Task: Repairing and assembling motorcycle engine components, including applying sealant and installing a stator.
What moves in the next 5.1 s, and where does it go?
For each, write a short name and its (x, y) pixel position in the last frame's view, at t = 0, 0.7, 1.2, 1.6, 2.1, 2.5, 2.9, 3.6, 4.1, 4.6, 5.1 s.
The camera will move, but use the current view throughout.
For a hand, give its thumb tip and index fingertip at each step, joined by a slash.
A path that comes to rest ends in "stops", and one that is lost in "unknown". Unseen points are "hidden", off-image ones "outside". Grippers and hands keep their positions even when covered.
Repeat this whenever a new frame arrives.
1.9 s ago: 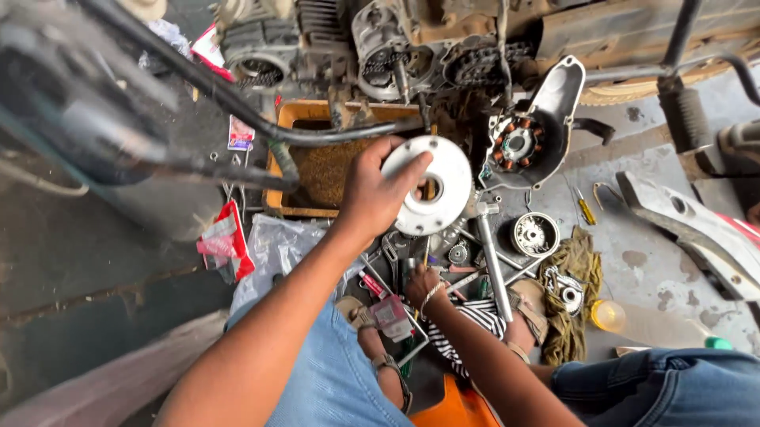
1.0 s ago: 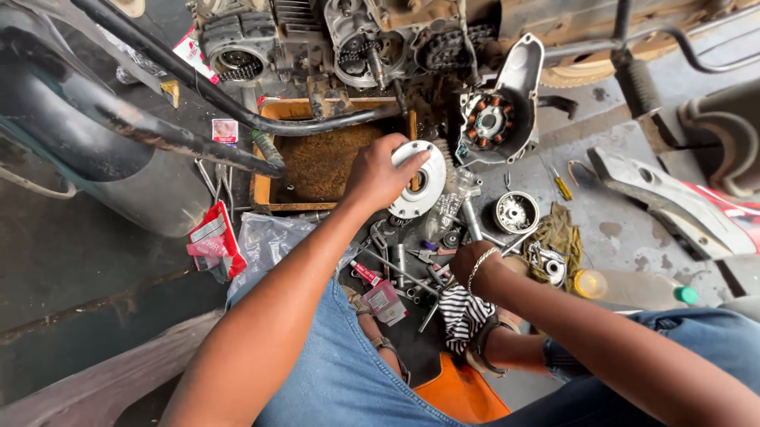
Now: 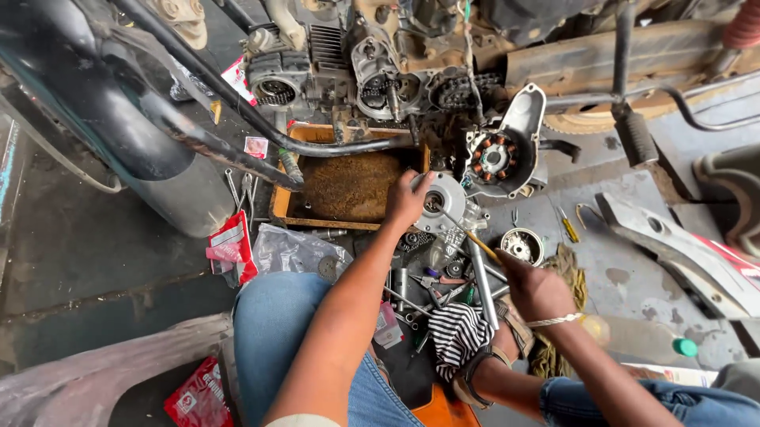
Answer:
long yellow-handled screwdriver: (470, 236) (468, 228) (466, 227) (466, 226) (458, 222) (457, 221) (456, 223) (457, 213) stops
right hand: (505, 269)/(499, 251) (497, 261)/(491, 241) (495, 266)/(490, 241) (491, 261)/(493, 240) (478, 256)/(478, 241) (472, 246)/(483, 255) (469, 244)/(481, 255) (466, 225)/(484, 241) (471, 224)/(488, 237) stops

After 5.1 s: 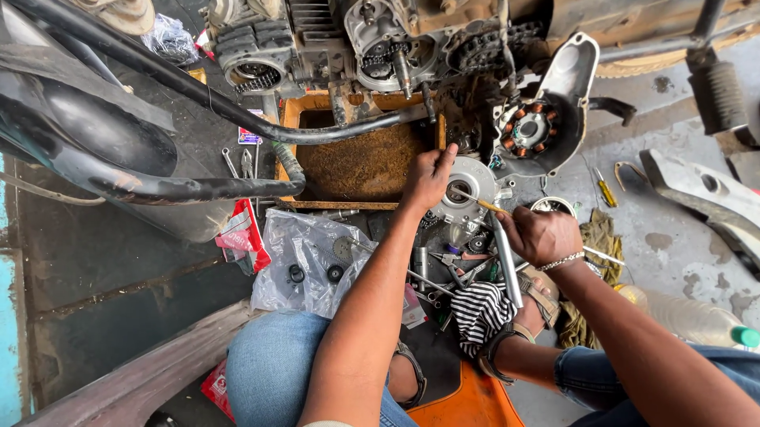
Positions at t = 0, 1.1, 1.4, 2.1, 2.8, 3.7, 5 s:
round silver metal plate: (462, 190) (462, 195) (446, 209) (365, 225) (359, 206) (413, 206) (446, 228)
long yellow-handled screwdriver: (486, 204) (485, 209) hidden hidden (397, 260) (431, 302) (431, 302)
black-and-white striped cloth: (481, 313) (481, 313) (481, 313) (481, 313) hidden (487, 289) (470, 257)
left hand: (454, 147)/(451, 170) (457, 153)/(453, 172) (425, 177)/(416, 165) (389, 195)/(375, 181) (370, 174)/(348, 179) (404, 161)/(400, 182) (433, 191)/(419, 208)
right hand: (499, 215)/(523, 232) (499, 220)/(520, 234) (496, 229)/(511, 231) (585, 296)/(588, 287) (437, 309)/(443, 305) (507, 275)/(512, 248) (498, 263)/(516, 237)

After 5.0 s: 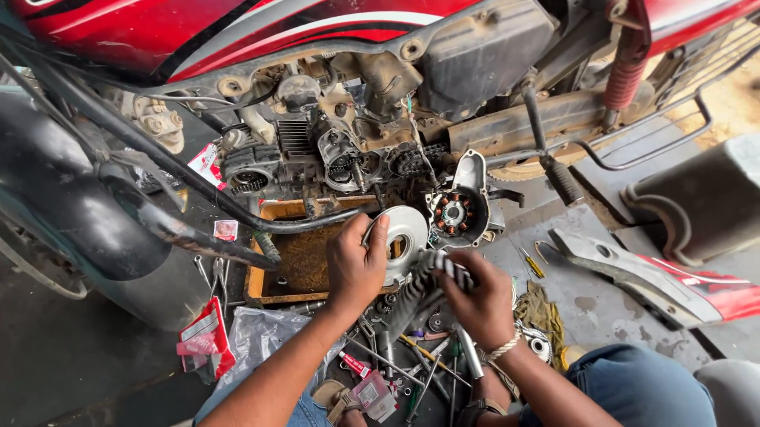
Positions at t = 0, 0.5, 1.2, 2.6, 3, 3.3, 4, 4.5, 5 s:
round silver metal plate: (397, 243) (402, 237) (426, 240) (424, 242) (387, 232) (324, 279) (295, 278) stops
black-and-white striped cloth: (424, 288) (415, 312) (408, 317) (430, 313) (418, 356) (468, 363) (453, 361) stops
left hand: (385, 218)/(379, 234) (398, 227)/(380, 245) (401, 225)/(396, 241) (419, 239)/(400, 249) (378, 231)/(364, 235) (330, 260)/(310, 265) (302, 274)/(287, 280) (301, 269)/(288, 275) (302, 275)/(283, 284)
right hand: (438, 276)/(447, 256) (412, 284)/(410, 244) (411, 288)/(410, 262) (417, 288)/(417, 257) (424, 322)/(409, 306) (422, 372)/(418, 366) (253, 279)/(268, 272) (255, 268)/(269, 264) (245, 311)/(250, 304)

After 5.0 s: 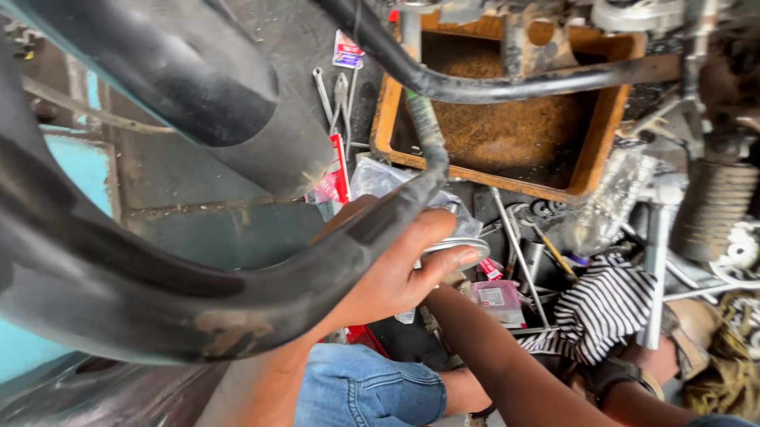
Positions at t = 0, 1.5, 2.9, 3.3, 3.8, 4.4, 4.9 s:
round silver metal plate: (451, 249) (662, 259) (675, 269) (668, 268) (672, 272) (672, 276) (674, 270)
left hand: (478, 262)/(433, 253) (659, 226)/(640, 217) (664, 291)/(650, 225) (661, 289)/(651, 226) (675, 289)/(650, 230) (690, 267)/(664, 242) (689, 264)/(658, 234)
right hand: (354, 215)/(361, 202) (699, 284)/(706, 282) (710, 291)/(723, 287) (704, 283)/(698, 279) (705, 278)/(705, 277) (703, 275)/(710, 271) (698, 267)/(722, 269)

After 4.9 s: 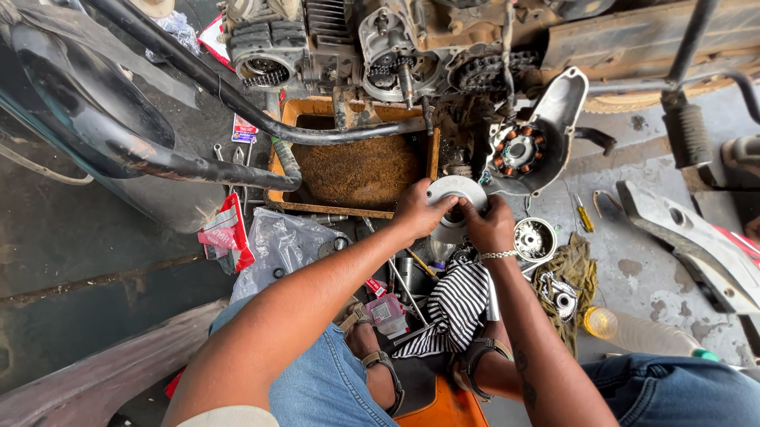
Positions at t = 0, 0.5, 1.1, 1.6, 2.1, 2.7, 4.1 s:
round silver metal plate: (455, 208) (455, 209) (457, 212) (457, 214) (457, 216) (459, 216) (424, 200)
black rubber oil seal: (455, 211) (457, 211) (459, 215) (459, 214) (461, 214) (461, 215) (421, 213)
left hand: (456, 199)/(443, 190) (450, 204)/(446, 192) (462, 204)/(451, 197) (461, 205)/(453, 196) (459, 224)/(449, 196) (458, 227)/(446, 197) (419, 210)/(422, 190)
right hand: (460, 200)/(479, 203) (478, 200)/(477, 201) (466, 206)/(479, 204) (464, 204)/(479, 204) (469, 218)/(477, 204) (465, 226)/(481, 199) (435, 216)/(430, 200)

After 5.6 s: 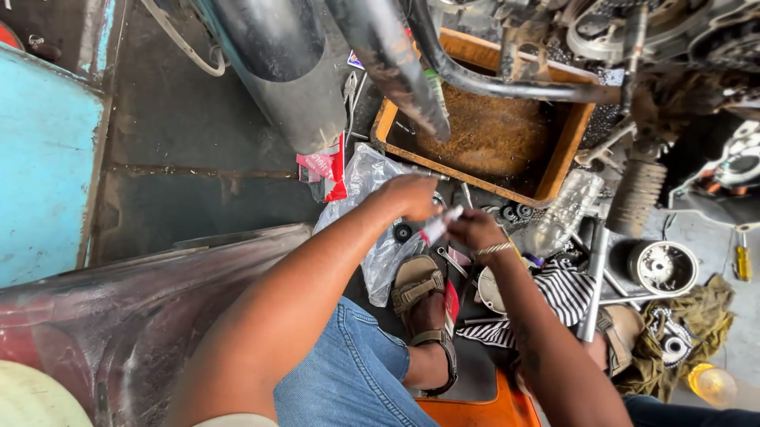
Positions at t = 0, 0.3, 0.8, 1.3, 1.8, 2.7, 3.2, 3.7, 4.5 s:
red-and-white sealant tube: (439, 225) (453, 212) (441, 236) (443, 227) (441, 229) (460, 208) (456, 220) (450, 229) (449, 231)
left hand: (441, 215)/(430, 192) (424, 240)/(423, 218) (356, 224)/(354, 218) (361, 227)/(359, 225) (360, 228)/(356, 226) (391, 215)/(388, 216) (368, 231)/(365, 228) stops
right hand: (449, 222)/(449, 220) (464, 201)/(458, 199) (426, 217)/(429, 223) (429, 208)/(429, 216) (428, 212)/(433, 219) (442, 203)/(448, 206) (440, 214)/(446, 215) (433, 219)/(440, 221) (431, 219)/(438, 222)

